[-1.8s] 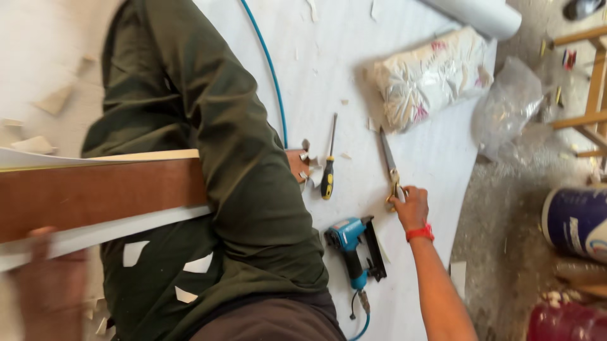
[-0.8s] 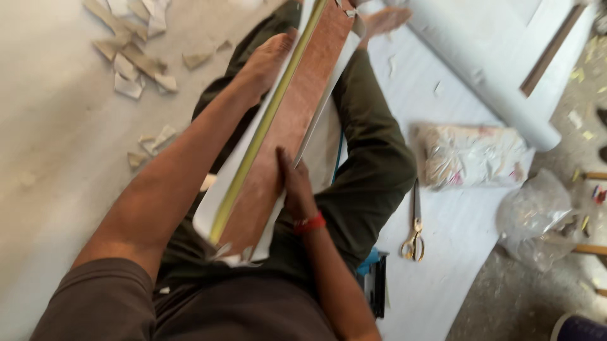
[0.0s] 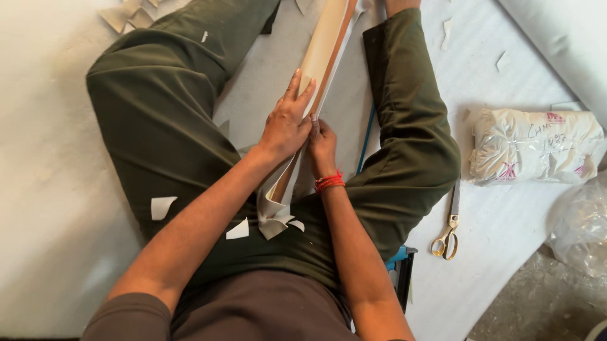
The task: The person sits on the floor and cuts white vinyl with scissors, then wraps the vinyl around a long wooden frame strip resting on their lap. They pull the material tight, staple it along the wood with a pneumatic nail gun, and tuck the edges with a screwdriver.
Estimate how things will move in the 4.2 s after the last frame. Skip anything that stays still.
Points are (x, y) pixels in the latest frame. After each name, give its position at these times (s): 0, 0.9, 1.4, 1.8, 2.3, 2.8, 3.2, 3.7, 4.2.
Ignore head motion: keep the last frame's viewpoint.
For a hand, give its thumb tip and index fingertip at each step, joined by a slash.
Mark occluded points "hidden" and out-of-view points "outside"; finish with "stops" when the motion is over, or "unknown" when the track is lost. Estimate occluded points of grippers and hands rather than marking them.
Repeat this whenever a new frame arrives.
wooden strip wrapped in white vinyl: (313, 99) (337, 83) (331, 82) (340, 80) (345, 71) (345, 64) (346, 59) (345, 52) (346, 46)
left hand: (308, 118)/(314, 75) (327, 131)/(341, 99) (317, 49)/(313, 35) (343, 51)/(342, 27) (349, 74)/(358, 42) (350, 72)/(368, 34) (348, 73)/(364, 34) (345, 79)/(355, 40) (347, 2)/outside
right hand: (313, 109)/(307, 114) (352, 70)/(339, 88) (357, 63)/(340, 76) (362, 67)/(344, 77) (371, 75)/(346, 81) (363, 70)/(343, 73) (356, 73)/(339, 77) (364, 46)/(341, 53) (365, 43)/(342, 53)

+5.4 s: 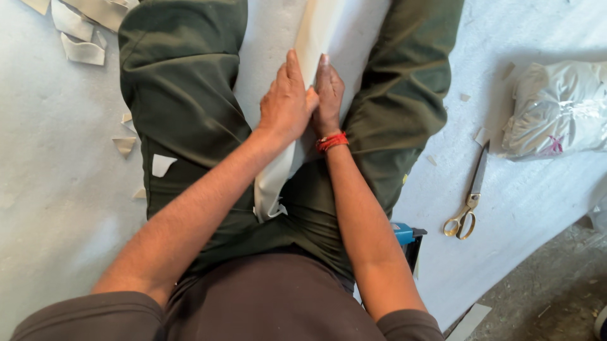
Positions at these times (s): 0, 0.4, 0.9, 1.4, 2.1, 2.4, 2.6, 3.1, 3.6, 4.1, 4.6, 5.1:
wooden strip wrapped in white vinyl: (309, 68) (304, 78) (376, 175) (372, 184) (379, 182) (352, 70) (221, 20) (282, 122) (313, 117) (328, 98) stops
blue pneumatic staple gun: (407, 242) (407, 242) (404, 249) (434, 218) (461, 252) (405, 241) (410, 237) stops
left hand: (316, 92)/(287, 48) (303, 61)/(301, 26) (378, 168)/(397, 110) (376, 179)/(408, 120) (375, 178)/(404, 115) (325, 99)/(327, 18) (290, 99)/(265, 75) (256, 136)/(261, 97) (323, 135)/(304, 75) (336, 139)/(332, 90) (318, 158)/(336, 128) (333, 43)/(331, 23)
right hand: (327, 58)/(307, 70) (409, 192)/(407, 196) (387, 263)/(426, 248) (412, 234)/(417, 228) (432, 258)/(443, 251) (392, 250)/(426, 227) (407, 220)/(386, 213) (356, 25)/(318, 20) (373, 46)/(357, 51) (358, 65)/(342, 88) (361, 69)/(345, 92) (360, 76)/(337, 87)

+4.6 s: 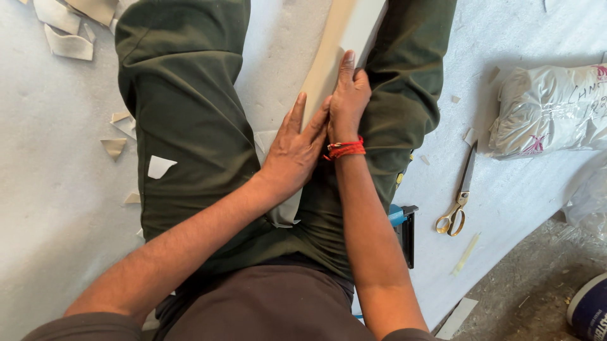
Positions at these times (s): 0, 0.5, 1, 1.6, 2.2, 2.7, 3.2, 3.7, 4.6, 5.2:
wooden strip wrapped in white vinyl: (322, 85) (320, 85) (333, 78) (328, 79) (320, 73) (324, 69) (315, 68) (324, 60) (390, 139) (386, 152)
blue pneumatic staple gun: (402, 229) (402, 229) (402, 229) (402, 229) (402, 229) (402, 229) (402, 229) (402, 229) (403, 226) (451, 231)
left hand: (311, 145)/(330, 112) (327, 24)/(325, 3) (343, 66)/(331, 22) (335, 86)/(348, 46) (318, 17)/outside (355, 37)/outside (313, 32)/(311, 0) (337, 61)/(327, 13) (378, 135)/(412, 71) (381, 152)/(418, 89)
right hand: (355, 53)/(338, 78) (354, 60)/(330, 71) (356, 65)/(333, 77) (353, 55)/(332, 73) (351, 54)/(329, 68) (346, 59)/(327, 54) (351, 42)/(325, 53) (346, 50)/(326, 62) (377, 237)/(416, 225) (425, 234)/(429, 232)

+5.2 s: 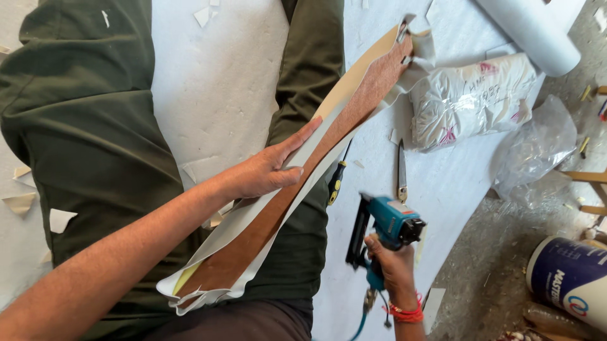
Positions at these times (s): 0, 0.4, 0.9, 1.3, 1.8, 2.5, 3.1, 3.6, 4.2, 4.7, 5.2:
wooden strip wrapped in white vinyl: (302, 175) (295, 176) (299, 173) (225, 125) (164, 224) (171, 186) (157, 209) (169, 239) (178, 217) (171, 225) (171, 229)
blue pneumatic staple gun: (387, 232) (346, 202) (378, 226) (367, 224) (355, 233) stops
left hand: (297, 176)/(317, 118) (302, 180)/(319, 119) (299, 181)/(319, 116) (224, 120)/(228, 40) (169, 211)/(161, 147) (197, 163)/(213, 108) (194, 178)/(198, 117) (207, 185)/(219, 136) (238, 82)/(236, 63) (243, 108)/(246, 83) (244, 121)/(247, 85)
right hand: (368, 239)/(372, 236) (332, 224)/(335, 210) (356, 239)/(358, 230) (351, 232)/(385, 214) (238, 124)/(221, 132) (245, 91)/(236, 99) (238, 105)/(228, 104) (251, 108)/(233, 112) (246, 107)/(225, 115) (252, 114)/(234, 112) (258, 122)/(241, 121)

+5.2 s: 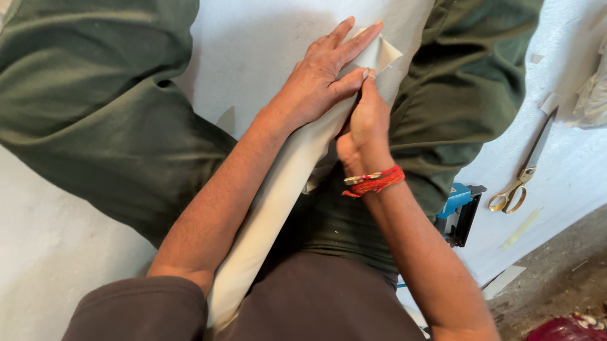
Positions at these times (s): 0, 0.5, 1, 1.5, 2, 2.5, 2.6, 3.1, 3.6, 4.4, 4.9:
wooden strip wrapped in white vinyl: (277, 194) (273, 195) (269, 201) (276, 198) (275, 200) (259, 203) (260, 202) (335, 239) (343, 250) stops
blue pneumatic staple gun: (458, 210) (458, 210) (458, 210) (458, 210) (458, 210) (458, 210) (458, 210) (459, 212) (504, 233) (446, 260) (461, 224)
left hand: (368, 79)/(379, 26) (366, 74)/(366, 17) (345, 96)/(333, 33) (354, 34)/outside (363, 79)/(364, 26) (317, 91)/(320, 24) (314, 87)/(315, 23) (419, 189)/(458, 121) (415, 208)/(456, 159) (416, 213)/(459, 160) (403, 219)/(453, 170)
right hand: (375, 74)/(351, 69) (372, 73)/(344, 77) (370, 65)/(342, 69) (373, 60)/(342, 71) (371, 62)/(347, 75) (341, 49)/(326, 69) (335, 42)/(322, 63) (439, 223)/(481, 217) (492, 242)/(501, 232) (420, 276)/(424, 268) (446, 237)/(475, 224)

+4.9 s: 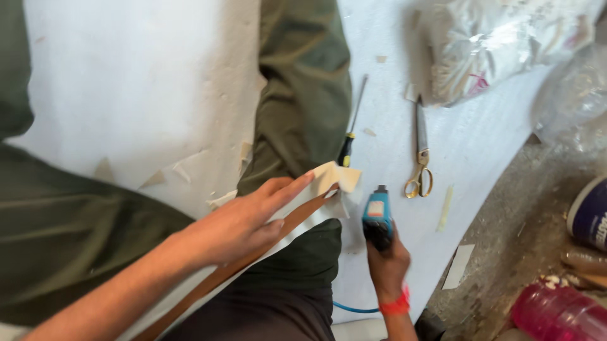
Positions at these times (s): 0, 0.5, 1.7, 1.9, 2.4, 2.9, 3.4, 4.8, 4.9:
wooden strip wrapped in white vinyl: (213, 275) (215, 283) (210, 265) (214, 261) (220, 269) (222, 271) (234, 265) (253, 247) (255, 245)
blue pneumatic staple gun: (377, 218) (359, 224) (359, 224) (359, 224) (359, 224) (391, 232) (349, 258) (365, 229) (365, 229)
left hand: (280, 225)/(311, 167) (274, 235)/(306, 178) (297, 202)/(308, 159) (296, 188)/(305, 162) (299, 203)/(308, 175) (299, 204)/(307, 172) (298, 213)/(309, 172) (279, 234)/(299, 190) (280, 233)/(298, 188)
right hand: (368, 235)/(389, 215) (301, 207)/(308, 207) (299, 200)/(299, 210) (301, 195)/(296, 202) (345, 253)/(373, 238) (378, 253)/(394, 230) (332, 291)/(331, 283) (292, 217)/(302, 213) (292, 216)/(302, 216)

